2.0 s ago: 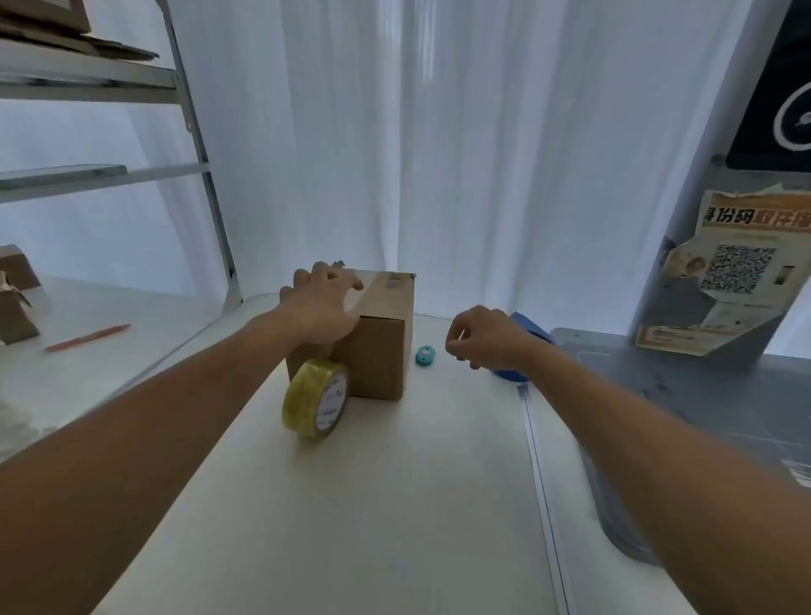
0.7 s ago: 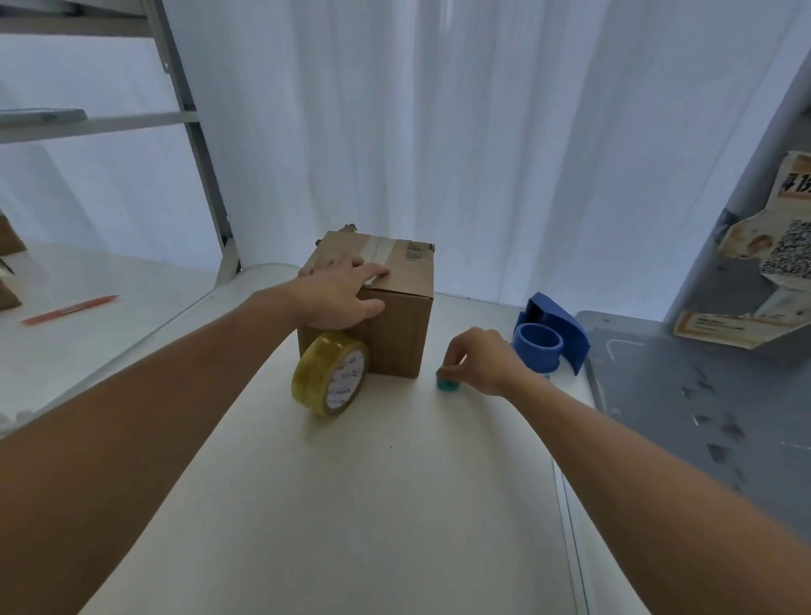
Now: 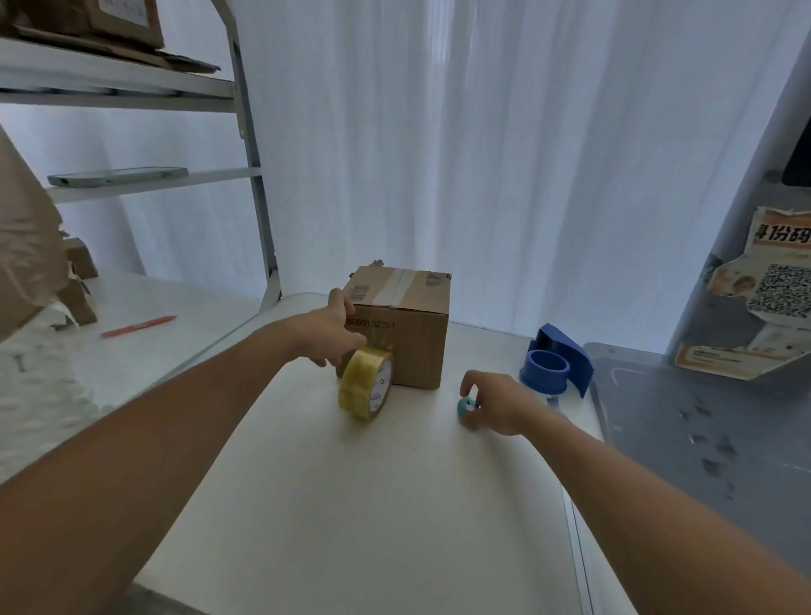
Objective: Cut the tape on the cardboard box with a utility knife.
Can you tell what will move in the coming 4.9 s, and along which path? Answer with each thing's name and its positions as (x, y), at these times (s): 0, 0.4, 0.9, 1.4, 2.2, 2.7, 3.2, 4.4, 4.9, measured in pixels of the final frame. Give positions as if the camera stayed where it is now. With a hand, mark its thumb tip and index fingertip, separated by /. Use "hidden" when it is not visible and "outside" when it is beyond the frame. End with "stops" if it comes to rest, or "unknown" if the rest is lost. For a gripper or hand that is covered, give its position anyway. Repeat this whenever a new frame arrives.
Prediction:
brown cardboard box: (398, 326) (398, 326) (398, 326) (411, 328) (476, 338) (473, 339) (472, 338) stops
yellowish roll of packing tape: (365, 383) (364, 385) (367, 383) (380, 379) (462, 402) stops
small teal utility knife: (466, 407) (465, 434) (461, 346) (468, 364) hidden hidden hidden (493, 351) (485, 349)
left hand: (362, 341)/(352, 316) (372, 355)/(363, 316) (376, 355)/(338, 287) (392, 362)/(361, 286) (464, 378)/(448, 321) (461, 377)/(459, 343) (466, 381)/(470, 350) (466, 389)/(464, 349) (466, 391)/(465, 348)
right hand: (460, 414)/(460, 395) (456, 434)/(452, 412) (458, 346)/(443, 289) (469, 366)/(446, 309) (550, 374)/(521, 317) (531, 372)/(497, 326) (532, 365)/(502, 325) (481, 356)/(485, 350) (471, 355)/(479, 347)

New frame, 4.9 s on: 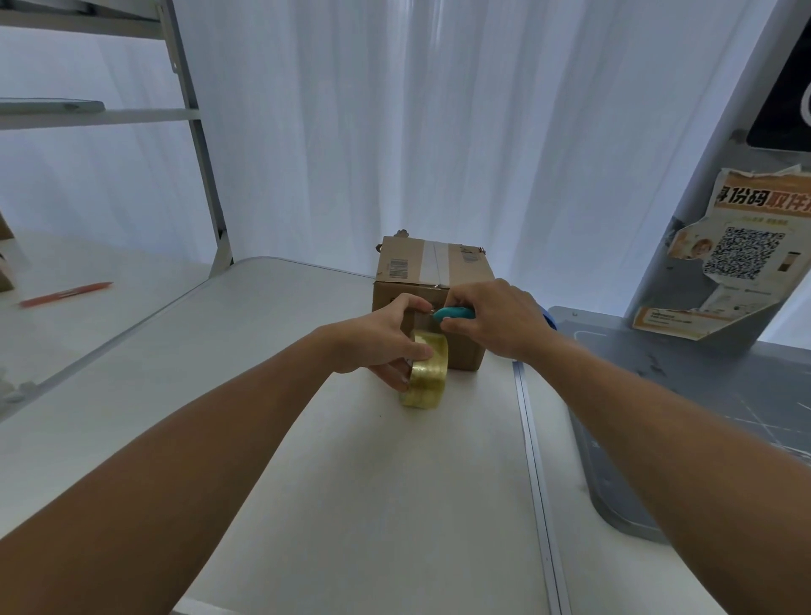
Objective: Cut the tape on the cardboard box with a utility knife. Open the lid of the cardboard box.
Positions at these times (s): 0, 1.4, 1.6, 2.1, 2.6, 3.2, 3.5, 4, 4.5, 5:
yellowish roll of packing tape: (426, 370) (426, 370) (427, 371) (426, 370) (426, 373) (425, 373) (427, 372) (383, 408) stops
small teal utility knife: (452, 313) (435, 315) (433, 315) (435, 317) (461, 323) (475, 327) (477, 335) (460, 400) (456, 427) (457, 428)
left hand: (433, 356)/(432, 312) (433, 359)/(430, 314) (434, 360)/(431, 314) (433, 361)/(432, 314) (433, 367)/(428, 321) (431, 367)/(425, 329) (438, 362)/(431, 328) (422, 421)/(429, 377) (427, 388)/(420, 377) (417, 290)/(428, 258)
right hand: (437, 319)/(446, 311) (422, 318)/(427, 309) (422, 318)/(426, 308) (426, 321)/(432, 310) (452, 329)/(459, 318) (464, 332)/(472, 326) (474, 339)/(474, 338) (460, 399)/(457, 387) (457, 422)/(453, 414) (481, 290)/(472, 257)

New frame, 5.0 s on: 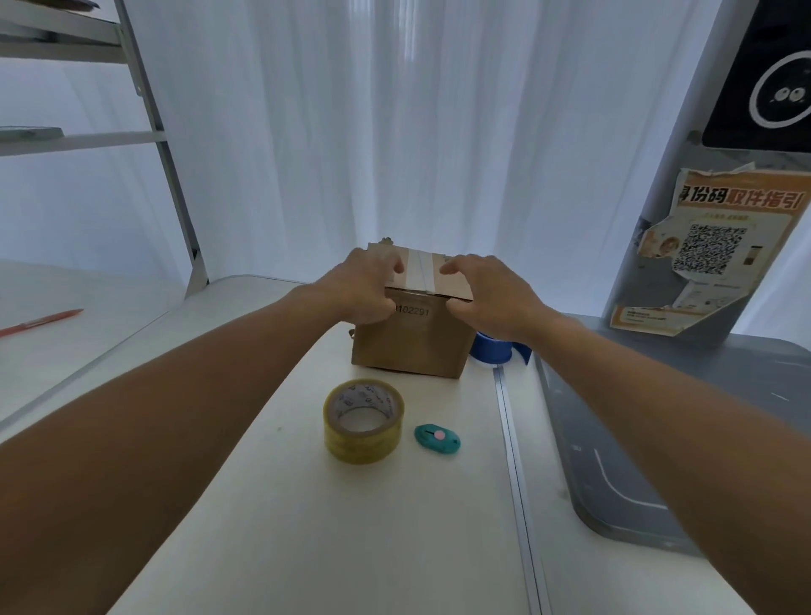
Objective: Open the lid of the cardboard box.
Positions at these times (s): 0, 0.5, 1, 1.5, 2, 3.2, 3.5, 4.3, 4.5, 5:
brown cardboard box: (413, 313) (400, 318) stops
left hand: (389, 301)/(400, 269) (364, 322)/(386, 260) (376, 325)/(383, 287) (376, 326)/(381, 297) (404, 294)/(389, 289) (398, 319)/(385, 281) (398, 320)/(384, 280) (397, 332)/(383, 279) (395, 337)/(383, 280) (379, 344)/(381, 283)
right hand: (452, 299)/(442, 266) (427, 317)/(417, 269) (395, 333)/(389, 276) (420, 334)/(391, 284) (404, 301)/(421, 268) (403, 316)/(418, 274) (400, 323)/(418, 274) (400, 333)/(419, 277) (400, 334)/(418, 279) (385, 335)/(417, 284)

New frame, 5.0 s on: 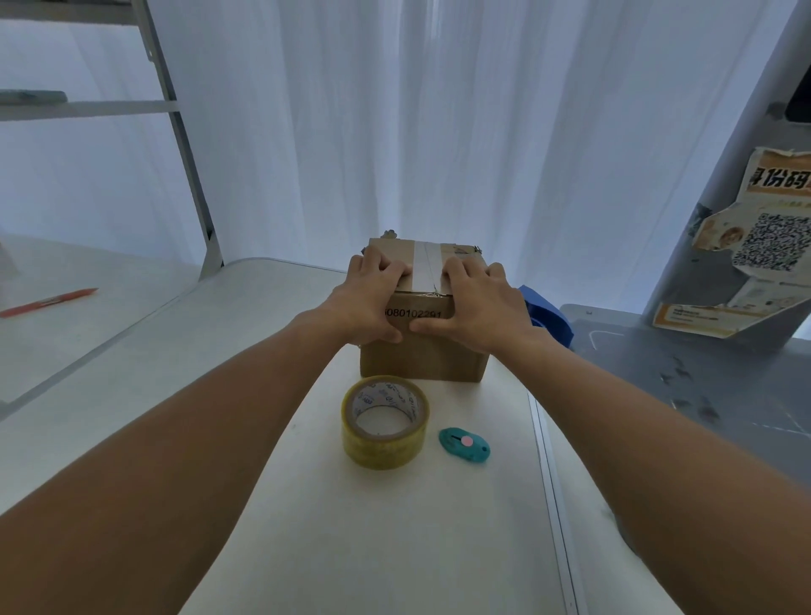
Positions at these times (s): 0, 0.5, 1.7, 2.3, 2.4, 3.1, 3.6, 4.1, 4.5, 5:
brown cardboard box: (423, 312) (422, 311) (422, 309) (422, 311) (422, 310) (422, 311) (422, 311) (426, 304) (436, 306) (441, 287)
left hand: (402, 337)/(406, 270) (402, 336)/(406, 269) (402, 333)/(405, 265) (403, 331)/(406, 264) (404, 332)/(407, 267) (405, 330)/(408, 265) (404, 331)/(407, 266) (405, 317)/(407, 251) (398, 321)/(354, 284) (410, 314)/(380, 272)
right hand: (409, 328)/(445, 272) (412, 296)/(446, 275) (438, 275)/(433, 257) (438, 274)/(430, 258) (434, 274)/(429, 262) (429, 276)/(425, 257) (415, 311)/(427, 259) (446, 326)/(482, 247) (461, 346)/(487, 304) (473, 319)/(502, 281)

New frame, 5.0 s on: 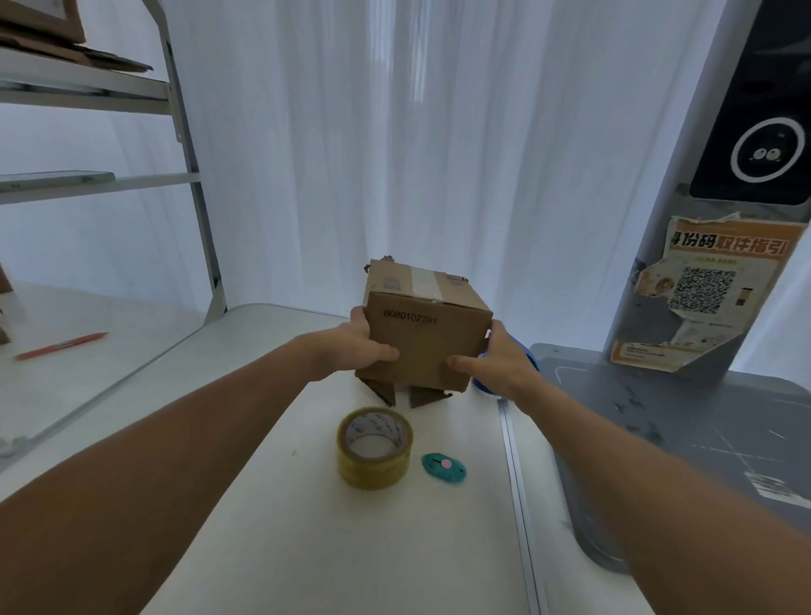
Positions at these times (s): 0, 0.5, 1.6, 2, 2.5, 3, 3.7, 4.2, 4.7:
brown cardboard box: (422, 330) (429, 230) (393, 278) (398, 304) (409, 319) (392, 331) (380, 329) stops
left hand: (396, 353)/(370, 317) (422, 263)/(373, 179) (301, 249)/(305, 241) (308, 274)/(288, 241) (326, 268)/(303, 243) (323, 290)/(303, 281) (374, 319)/(372, 296) (376, 321)/(397, 315) (369, 287)/(361, 272)
right hand: (449, 357)/(474, 324) (460, 247)/(508, 201) (478, 267)/(475, 276) (492, 286)/(483, 301) (489, 319)/(534, 297) (451, 303)/(482, 255) (373, 324)/(377, 306) (379, 326)/(363, 321) (384, 314)/(380, 309)

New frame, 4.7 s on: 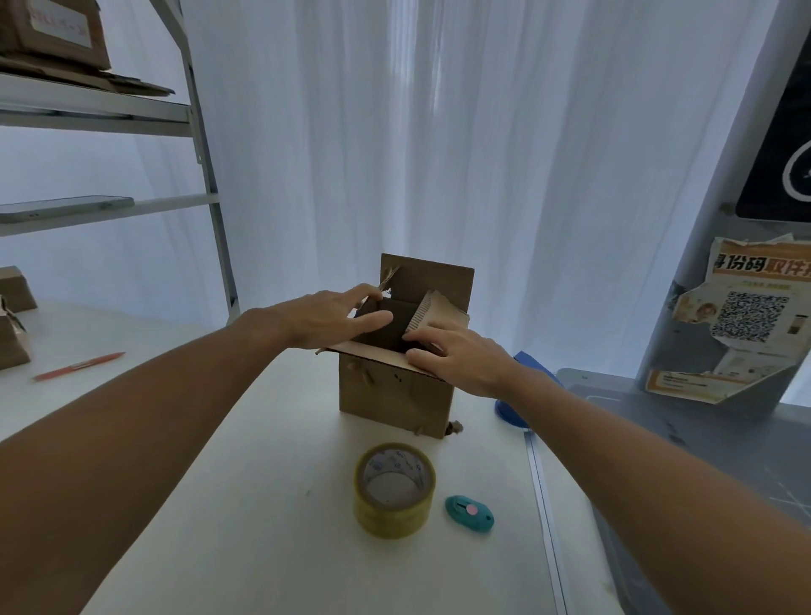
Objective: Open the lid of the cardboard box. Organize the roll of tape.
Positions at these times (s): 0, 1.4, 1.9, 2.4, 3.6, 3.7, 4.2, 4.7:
brown cardboard box: (399, 355) (402, 342) (404, 344) (386, 340) (298, 313) stops
left hand: (390, 317)/(381, 299) (354, 290)/(346, 285) (355, 308)/(343, 264) (341, 336)/(327, 318) (286, 349)/(277, 358) (308, 349)/(303, 361) (412, 419)/(409, 406) (429, 510)/(434, 454)
right hand: (406, 347)/(401, 338) (462, 320)/(460, 292) (455, 343)/(478, 307) (430, 357)/(443, 333) (371, 366)/(375, 342) (387, 367)/(387, 345) (437, 424)/(429, 406) (452, 452)/(440, 433)

